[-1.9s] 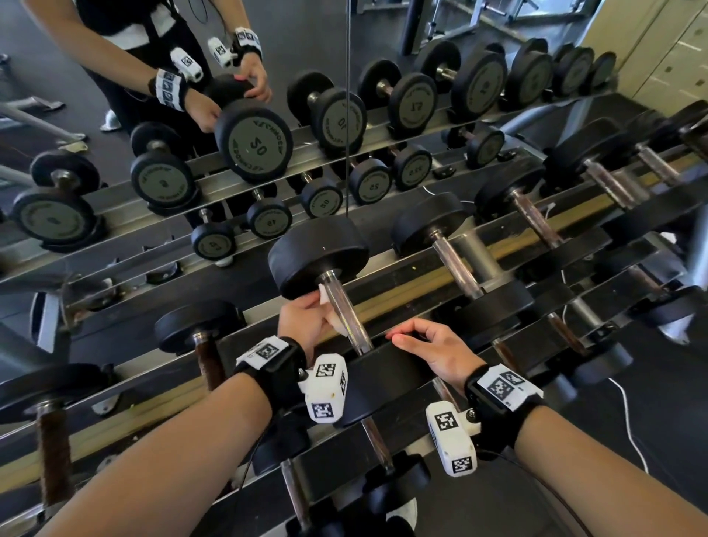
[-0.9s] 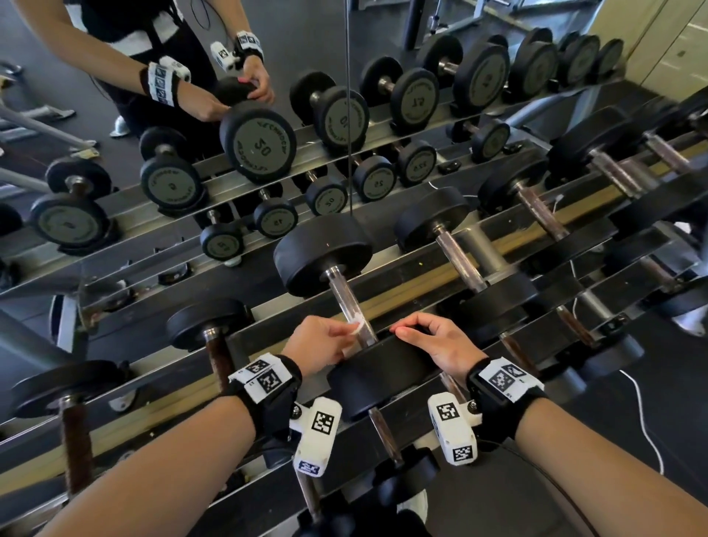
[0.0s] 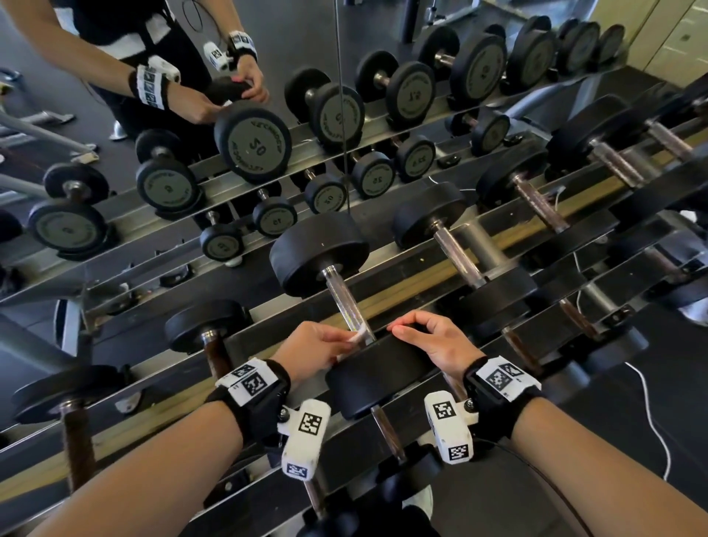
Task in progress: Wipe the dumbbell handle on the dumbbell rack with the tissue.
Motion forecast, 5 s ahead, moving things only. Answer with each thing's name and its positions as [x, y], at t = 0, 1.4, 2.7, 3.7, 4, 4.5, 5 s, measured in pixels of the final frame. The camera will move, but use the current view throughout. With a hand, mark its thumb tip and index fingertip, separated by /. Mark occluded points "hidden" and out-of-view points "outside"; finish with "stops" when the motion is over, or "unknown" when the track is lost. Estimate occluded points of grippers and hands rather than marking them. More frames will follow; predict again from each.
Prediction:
white tissue: [358, 335] [347, 292] [361, 302] hidden hidden hidden hidden
left hand: [351, 345]/[360, 340] [342, 322]/[357, 296] [348, 332]/[375, 321] [360, 326]/[374, 328] [364, 318]/[377, 318] [362, 330]/[375, 334] [354, 319]/[374, 323]
right hand: [395, 330]/[389, 330] [395, 328]/[393, 325] [403, 325]/[396, 324] [403, 336]/[410, 318] [402, 335]/[409, 320] [403, 334]/[410, 321] [410, 335]/[412, 320]

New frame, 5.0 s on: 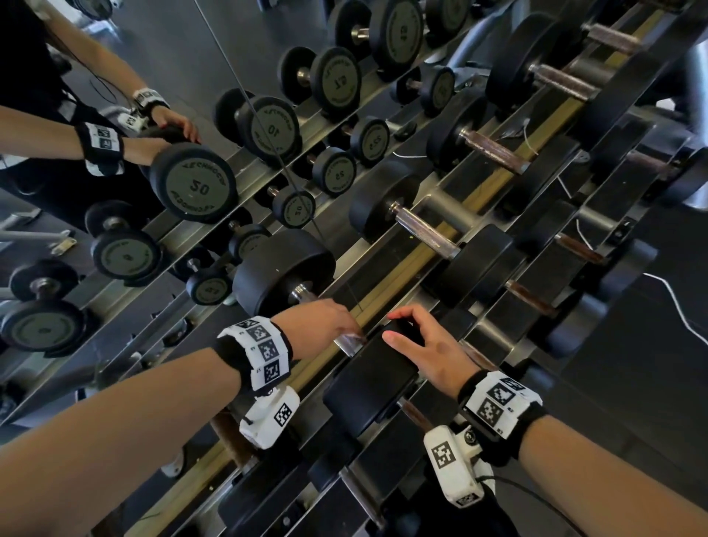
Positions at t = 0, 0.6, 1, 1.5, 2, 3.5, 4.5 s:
white tissue: hidden [330, 307] [335, 319] [334, 320] [312, 303] [306, 309] [337, 361]
left hand: [337, 332]/[359, 328] [317, 323]/[336, 304] [319, 334]/[339, 313] [319, 334]/[342, 320] [304, 325]/[322, 304] [308, 320]/[314, 301] [327, 364]/[345, 355]

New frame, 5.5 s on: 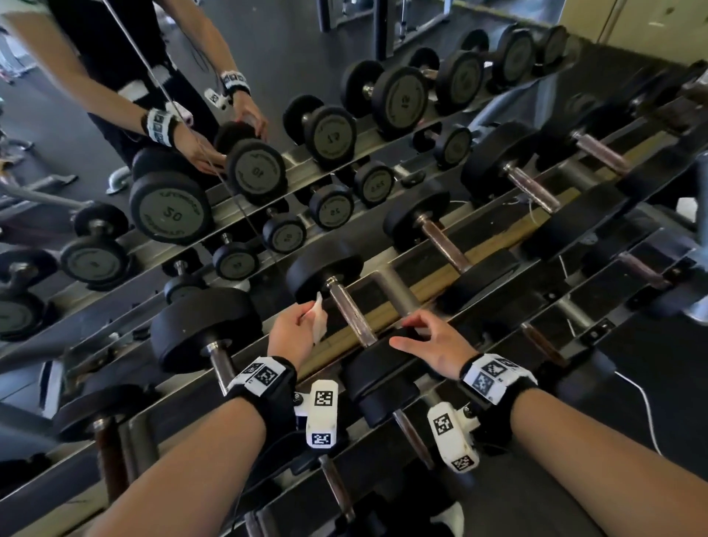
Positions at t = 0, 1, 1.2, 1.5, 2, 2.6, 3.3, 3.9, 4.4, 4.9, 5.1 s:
white tissue: [317, 318] [359, 340] [322, 315] [331, 293] [355, 325] [323, 323] [332, 315] [345, 331] [346, 325] [339, 310] [355, 336]
left hand: [313, 313]/[327, 307] [353, 352]/[367, 343] [316, 309]/[325, 300] [334, 300]/[339, 289] [347, 343]/[368, 330] [310, 320]/[320, 311] [324, 297]/[332, 303] [346, 330]/[343, 322] [348, 327]/[344, 318] [345, 319]/[341, 307] [356, 346]/[358, 334]

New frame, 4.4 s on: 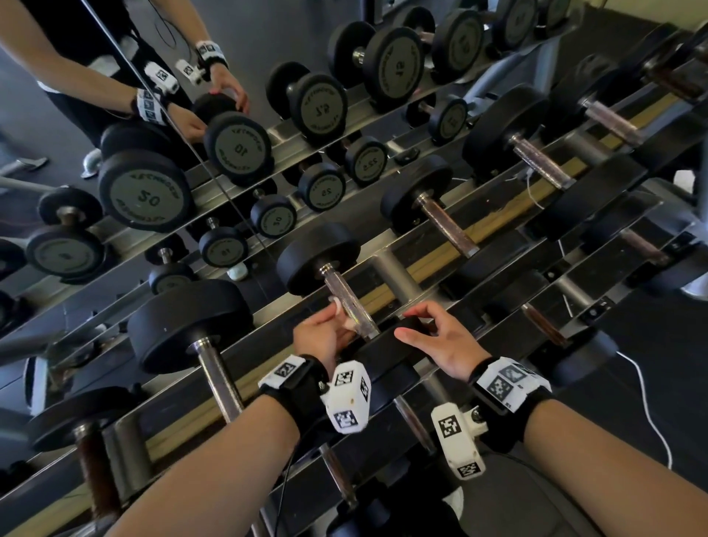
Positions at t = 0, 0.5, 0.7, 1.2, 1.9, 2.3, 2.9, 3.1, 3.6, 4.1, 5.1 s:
white tissue: [344, 317] [337, 300] [355, 328] [341, 301] [353, 285] [346, 279] [353, 292] [360, 274] [356, 299] [354, 284] [366, 309]
left hand: [347, 318]/[342, 308] [343, 310]/[339, 297] [357, 339]/[357, 326] [342, 310]/[346, 300] [348, 288]/[353, 276] [347, 297]/[364, 282] [343, 284]/[357, 285] [346, 268]/[356, 254] [356, 310]/[370, 301] [334, 288]/[360, 278] [352, 313]/[373, 300]

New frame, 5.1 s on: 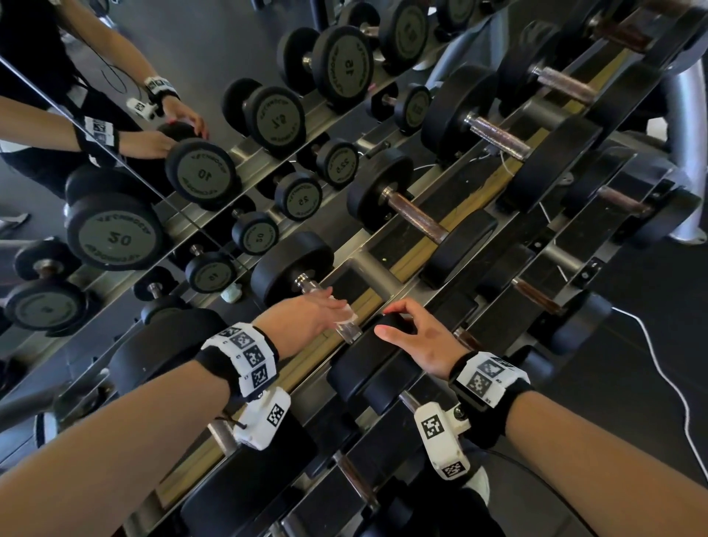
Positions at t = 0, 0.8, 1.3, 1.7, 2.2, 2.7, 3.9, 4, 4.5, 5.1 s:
white tissue: [345, 313] [343, 326] [282, 297] [253, 326] [262, 317] [300, 267] [346, 283] [358, 274] [333, 290] [341, 287]
left hand: [331, 320]/[351, 303] [321, 326]/[346, 312] [266, 294]/[259, 297] [250, 338]/[231, 332] [242, 320]/[237, 332] [323, 299]/[286, 270] [335, 313]/[297, 312] [339, 323]/[311, 323] [356, 345]/[334, 350] [356, 347]/[336, 353]
right hand: [377, 331]/[383, 316] [374, 331]/[381, 315] [304, 307]/[309, 288] [253, 297]/[255, 293] [263, 280]/[264, 276] [314, 264]/[306, 225] [346, 261]/[346, 256] [357, 255]/[355, 245] [328, 288]/[314, 286] [346, 285]/[324, 291]

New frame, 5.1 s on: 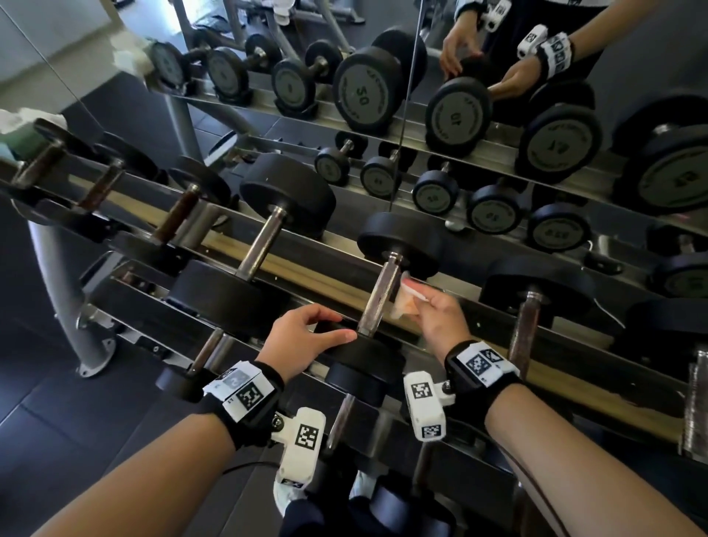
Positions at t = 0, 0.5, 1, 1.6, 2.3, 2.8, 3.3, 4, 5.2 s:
white tissue: [406, 298] [387, 327] [381, 331] [383, 303] [403, 296] [390, 321] [392, 310] [380, 315] [386, 321]
right hand: [411, 302]/[394, 284] [378, 328]/[371, 325] [380, 333]/[365, 334] [389, 317]/[368, 297] [408, 307]/[403, 284] [395, 319]/[381, 302] [391, 319]/[381, 287] [376, 323]/[366, 310] [386, 331]/[370, 310]

